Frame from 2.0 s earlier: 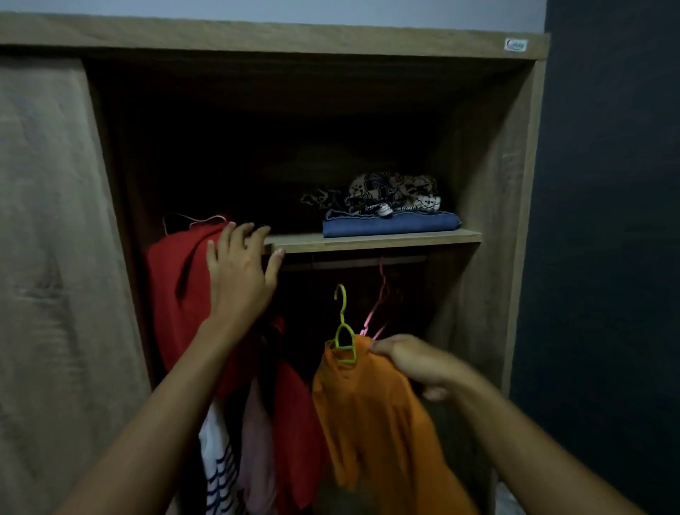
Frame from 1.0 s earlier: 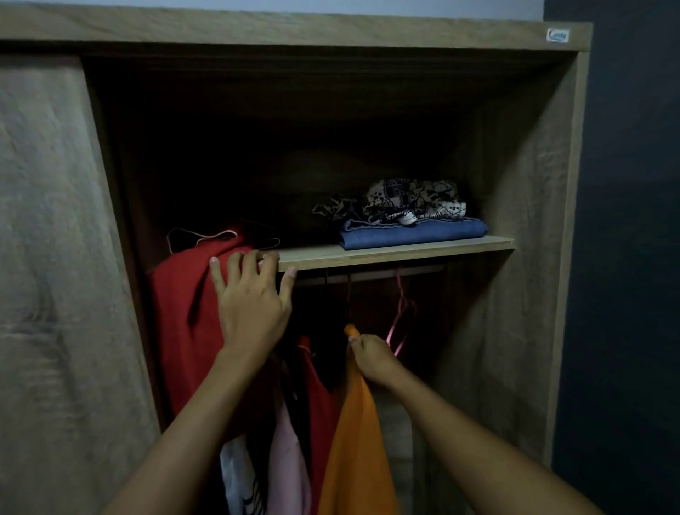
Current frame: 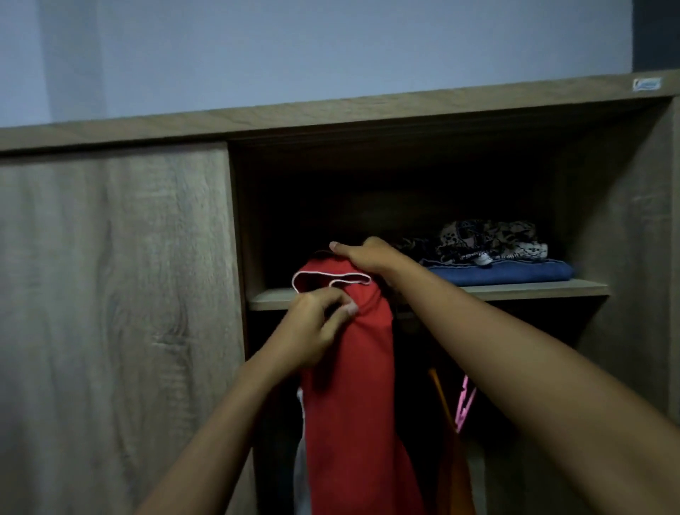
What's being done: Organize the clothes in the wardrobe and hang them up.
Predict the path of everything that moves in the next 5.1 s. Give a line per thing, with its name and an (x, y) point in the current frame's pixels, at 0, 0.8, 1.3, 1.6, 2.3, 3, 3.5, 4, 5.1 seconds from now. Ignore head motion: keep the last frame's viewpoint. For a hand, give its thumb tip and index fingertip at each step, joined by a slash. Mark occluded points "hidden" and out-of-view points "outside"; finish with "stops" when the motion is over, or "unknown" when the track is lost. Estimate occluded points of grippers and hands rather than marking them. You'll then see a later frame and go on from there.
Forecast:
red polo shirt with white trim: (351, 382) (371, 383) (411, 454) (467, 502) outside outside outside (415, 495) outside
pink plastic hanger: (464, 401) (464, 401) (464, 401) (464, 401) (464, 401) (464, 401) (464, 401) (505, 393) (580, 394)
left hand: (354, 305)/(355, 314) (322, 251)/(344, 301) (383, 313)/(401, 324) (445, 342)/(460, 364) (515, 468)/(496, 455) (496, 483)/(503, 462) (455, 403)/(481, 427) (425, 349)/(423, 358) (467, 366)/(458, 384)
right hand: (331, 245)/(353, 257) (370, 362)/(359, 330) (427, 397)/(418, 399) (487, 372)/(466, 323) (575, 367)/(598, 388) (582, 452)/(598, 478) (530, 406)/(538, 444) (482, 375)/(491, 382) (533, 375)/(556, 393)

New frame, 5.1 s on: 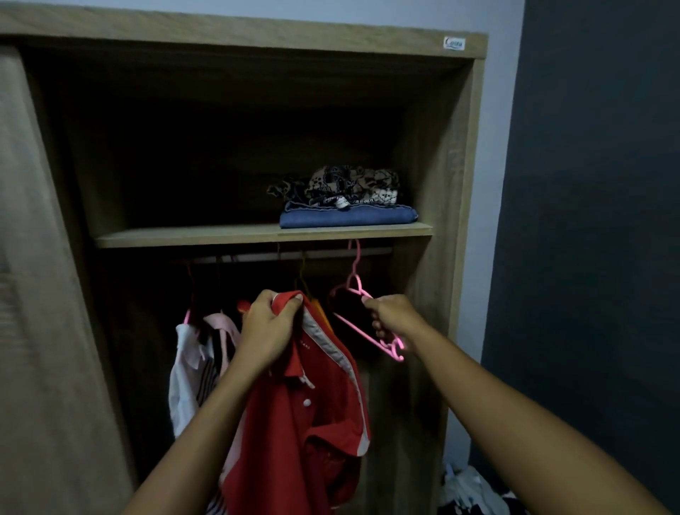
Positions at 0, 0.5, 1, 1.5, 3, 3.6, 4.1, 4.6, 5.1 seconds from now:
orange shirt on yellow hanger: (320, 315) (320, 315) (320, 315) (320, 315) (320, 315) (320, 315) (320, 315) (335, 424) (296, 412)
red polo shirt with white trim: (295, 419) (344, 498) outside outside outside outside outside (486, 511) (379, 411)
pink plastic hanger: (364, 308) (435, 422) (657, 299) (513, 346) (483, 370) (472, 376) (448, 365) (409, 395) (355, 297)
left hand: (297, 292)/(290, 308) (331, 314)/(323, 332) (433, 302)/(437, 310) (346, 309)/(373, 278) (412, 323)/(407, 354) (408, 361)/(354, 390) (377, 342)/(346, 385) (357, 335)/(349, 323) (296, 330)/(294, 324)
right hand: (364, 299)/(374, 312) (425, 424)/(434, 394) outside/(619, 336) (553, 373)/(544, 366) (456, 390)/(470, 385) (518, 385)/(503, 368) (520, 399)/(553, 425) (436, 389)/(461, 412) (372, 312)/(375, 331)

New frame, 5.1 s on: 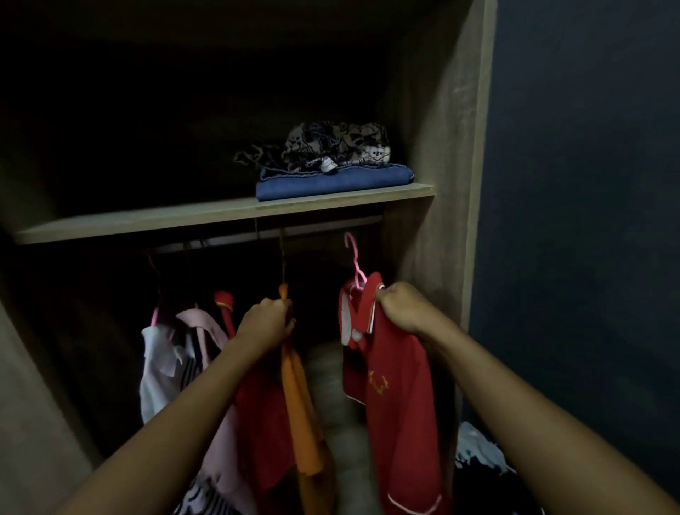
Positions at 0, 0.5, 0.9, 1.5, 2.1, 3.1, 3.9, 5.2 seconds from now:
orange shirt on yellow hanger: (303, 409) (305, 406) (314, 398) (315, 368) (315, 368) (315, 368) hidden hidden
red polo shirt with white trim: (398, 398) (353, 368) (363, 373) (346, 356) (346, 356) (346, 356) hidden hidden
pink plastic hanger: (358, 276) (344, 246) (340, 253) (315, 266) (315, 266) (315, 266) hidden hidden
wooden sliding wardrobe door: (30, 435) (30, 435) (30, 435) (30, 435) outside (74, 415) (280, 361) (294, 323)
left hand: (292, 319)/(288, 313) (300, 315)/(299, 296) (307, 307)/(302, 295) (185, 342)/(169, 320) (44, 457)/outside (206, 424)/(187, 392) (384, 376)/(373, 346) (473, 384)/(456, 347)
right hand: (377, 291)/(384, 311) (352, 268)/(353, 285) (351, 275)/(354, 291) (245, 393)/(244, 393) outside outside (411, 477)/(409, 492) (469, 439)/(475, 459)

